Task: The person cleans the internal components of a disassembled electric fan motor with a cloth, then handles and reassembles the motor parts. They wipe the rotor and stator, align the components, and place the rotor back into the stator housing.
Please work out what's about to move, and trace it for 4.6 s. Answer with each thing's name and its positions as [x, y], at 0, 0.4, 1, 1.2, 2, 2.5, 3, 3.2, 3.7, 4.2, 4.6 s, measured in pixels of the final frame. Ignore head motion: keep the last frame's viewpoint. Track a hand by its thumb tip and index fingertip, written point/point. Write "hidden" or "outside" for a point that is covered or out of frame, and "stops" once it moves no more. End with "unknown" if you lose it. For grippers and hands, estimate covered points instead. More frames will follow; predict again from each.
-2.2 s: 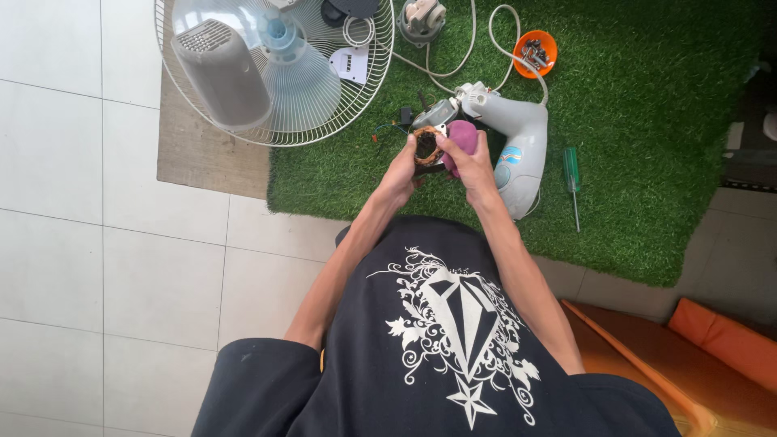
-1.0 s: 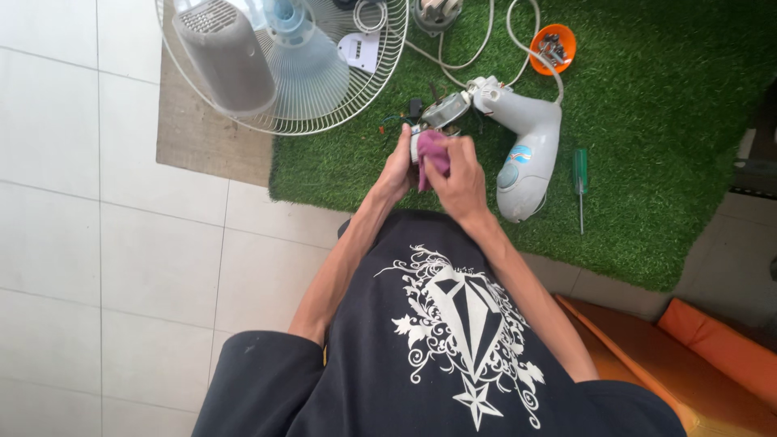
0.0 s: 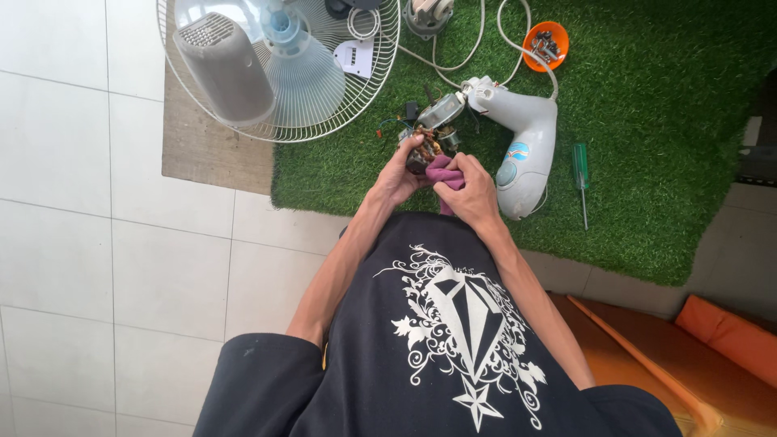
purple cloth: [444, 175] [451, 174] [432, 172] [443, 166] [426, 163] [439, 138] [438, 136] [443, 155] [452, 130] [457, 134] [441, 141]
copper-wound motor stator: [422, 151] [421, 150] [418, 162] [422, 158] [416, 157] [419, 149] [420, 152] [426, 156] [432, 150] [429, 154] [429, 165]
left hand: [416, 139]/[427, 140] [414, 142]/[429, 146] [409, 137]/[423, 141] [409, 133]/[425, 136] [407, 134]/[420, 137] [438, 170]/[414, 125] [439, 175]/[416, 125] [435, 176]/[425, 125] [443, 172]/[434, 117] [432, 166]/[423, 135] [438, 177]/[431, 149]
right hand: [438, 182]/[449, 171] [443, 173]/[448, 172] [429, 163]/[429, 163] [440, 158]/[430, 158] [424, 162]/[431, 155] [437, 139]/[442, 134] [435, 140]/[443, 126] [439, 162]/[445, 148] [433, 152]/[454, 124] [454, 137]/[458, 127] [436, 143]/[446, 132]

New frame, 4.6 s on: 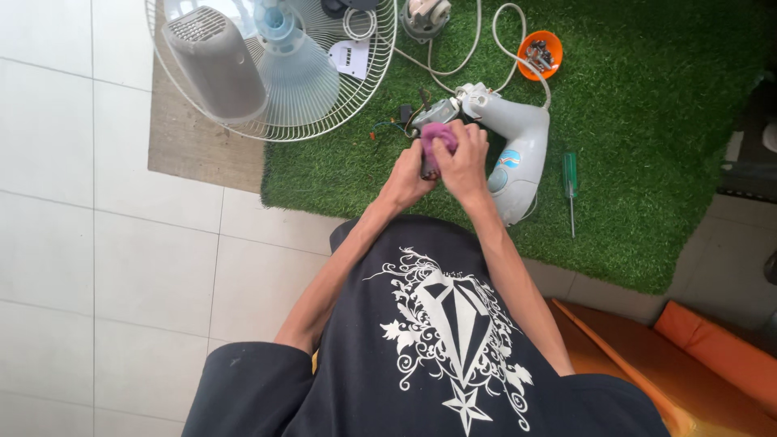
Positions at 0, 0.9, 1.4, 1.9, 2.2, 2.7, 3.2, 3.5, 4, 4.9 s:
purple cloth: [438, 141] [455, 149] [463, 146] [432, 156] [454, 141] [457, 164] [456, 159] [466, 121] [482, 161] [470, 140]
copper-wound motor stator: [426, 164] [432, 158] [431, 153] [416, 157] [423, 154] [410, 169] [411, 153] stops
metal motor housing with rotor: [436, 113] [436, 113] [436, 113] [436, 113] [436, 113] [436, 113] [441, 105] [438, 100] [459, 103] [448, 144]
left hand: [435, 177]/[428, 148] [435, 175]/[423, 131] [435, 154]/[426, 132] [416, 138]/[419, 134] [424, 145]/[414, 142] [410, 185]/[418, 159] [442, 135]/[423, 102] [439, 139]/[426, 108] [453, 162]/[443, 114] [453, 179]/[456, 128]
right hand: [433, 143]/[444, 131] [449, 156]/[458, 152] [452, 154]/[468, 146] [425, 168]/[439, 153] [449, 149]/[463, 137] [453, 164]/[461, 159] [453, 157]/[463, 152] [471, 110]/[473, 109] [484, 155]/[480, 146] [463, 145]/[476, 132]

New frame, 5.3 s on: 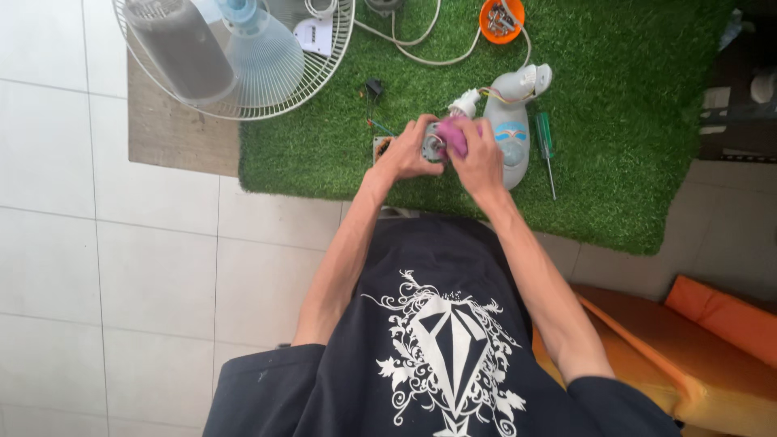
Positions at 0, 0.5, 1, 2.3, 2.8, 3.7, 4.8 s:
purple cloth: [453, 136] [461, 155] [464, 147] [458, 134] [464, 128] [461, 124] [449, 166]
metal motor housing with rotor: [436, 143] [438, 145] [440, 145] [448, 164] [450, 161] [438, 141] [451, 138]
left hand: [442, 169]/[435, 118] [447, 173]/[438, 127] [450, 172]/[435, 124] [447, 189]/[438, 132] [449, 186]/[442, 144] [448, 167]/[439, 118] [446, 164]/[447, 115]
right hand: [450, 147]/[458, 125] [457, 166]/[461, 146] [459, 156]/[465, 136] [458, 148]/[456, 131] [460, 137]/[454, 120] [459, 138]/[457, 117] [445, 172]/[449, 149]

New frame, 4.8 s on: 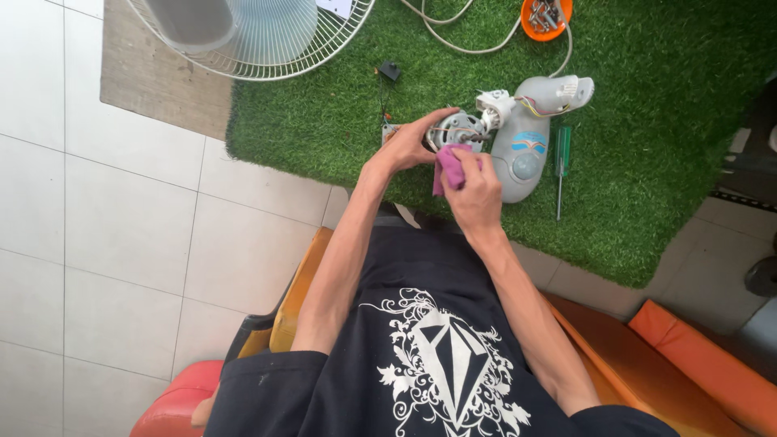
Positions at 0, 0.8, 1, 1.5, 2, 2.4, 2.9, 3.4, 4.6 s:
purple cloth: [450, 166] [446, 144] [454, 151] [476, 165] [480, 161] [486, 139] [460, 150] [461, 139] [457, 155]
metal motor housing with rotor: [456, 134] [465, 127] [462, 127] [459, 125] [448, 133] [440, 121] stops
left hand: [447, 160]/[456, 108] [441, 160]/[454, 107] [447, 157]/[455, 105] [458, 165]/[466, 109] [456, 155]/[440, 121] [450, 118]/[427, 129] [447, 106]/[423, 129] stops
right hand: [445, 172]/[454, 149] [443, 149]/[451, 123] [448, 161]/[452, 135] [476, 155]/[476, 146] [483, 156]/[484, 145] [478, 144]/[496, 128] [459, 146]/[460, 132] [456, 134]/[459, 121] [459, 148]/[457, 144]

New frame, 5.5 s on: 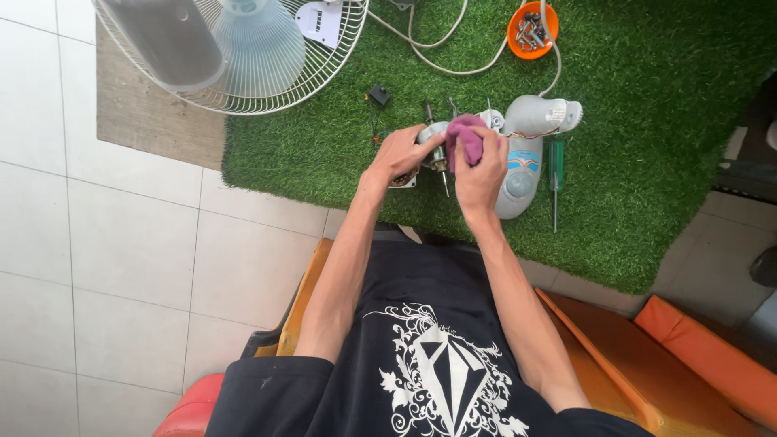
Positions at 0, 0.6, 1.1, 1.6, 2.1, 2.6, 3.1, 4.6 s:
purple cloth: [466, 140] [455, 148] [440, 152] [463, 165] [418, 203] [465, 178] [483, 161] [587, 160]
left hand: [440, 134]/[429, 138] [430, 122]/[424, 140] [431, 121]/[426, 141] [430, 121]/[427, 136] [425, 118]/[428, 128] [424, 118]/[428, 127] [425, 118]/[427, 129] [431, 133]/[432, 128]
right hand: [455, 140]/[467, 130] [444, 162]/[451, 142] [426, 172]/[430, 147] [465, 166]/[456, 171] [423, 207]/[426, 189] [469, 184]/[480, 163] [486, 159]/[500, 153] [452, 144]/[462, 129]

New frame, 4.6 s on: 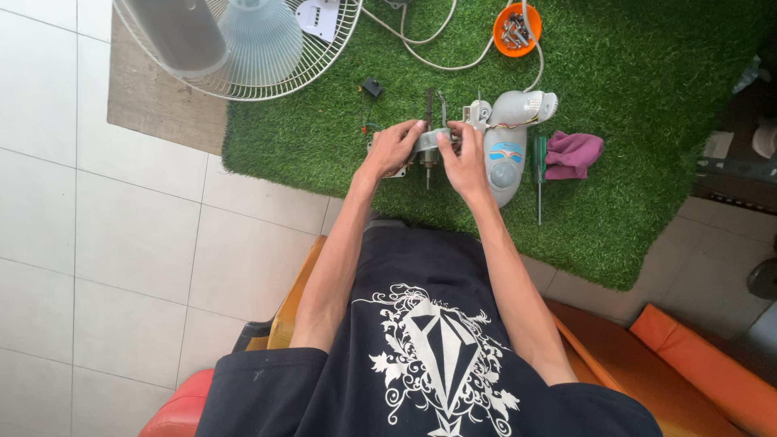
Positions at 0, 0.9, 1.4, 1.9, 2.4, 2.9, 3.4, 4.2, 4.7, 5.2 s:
copper-wound motor stator: [393, 168] [393, 168] [393, 168] [393, 174] [392, 171] [377, 177] stops
metal motor housing with rotor: [432, 141] [435, 150] [429, 157] [429, 155] [426, 152] [411, 144] [410, 141] [413, 146] [419, 150] [426, 164]
left hand: [420, 126]/[422, 123] [435, 176]/[423, 129] [412, 187]/[389, 136] [409, 183]/[402, 139] [405, 170]/[404, 152] [403, 143]/[393, 129] [405, 140]/[396, 126] [362, 119]/[360, 118] [366, 134]/[365, 137] [372, 129]/[378, 131]
right hand: [440, 135]/[450, 123] [435, 155]/[439, 145] [437, 158]/[446, 148] [413, 172]/[462, 130] [407, 171]/[440, 128] [388, 165]/[433, 117] [394, 168]/[428, 116] [406, 169]/[432, 121] [415, 161]/[433, 126] [447, 167]/[464, 143]

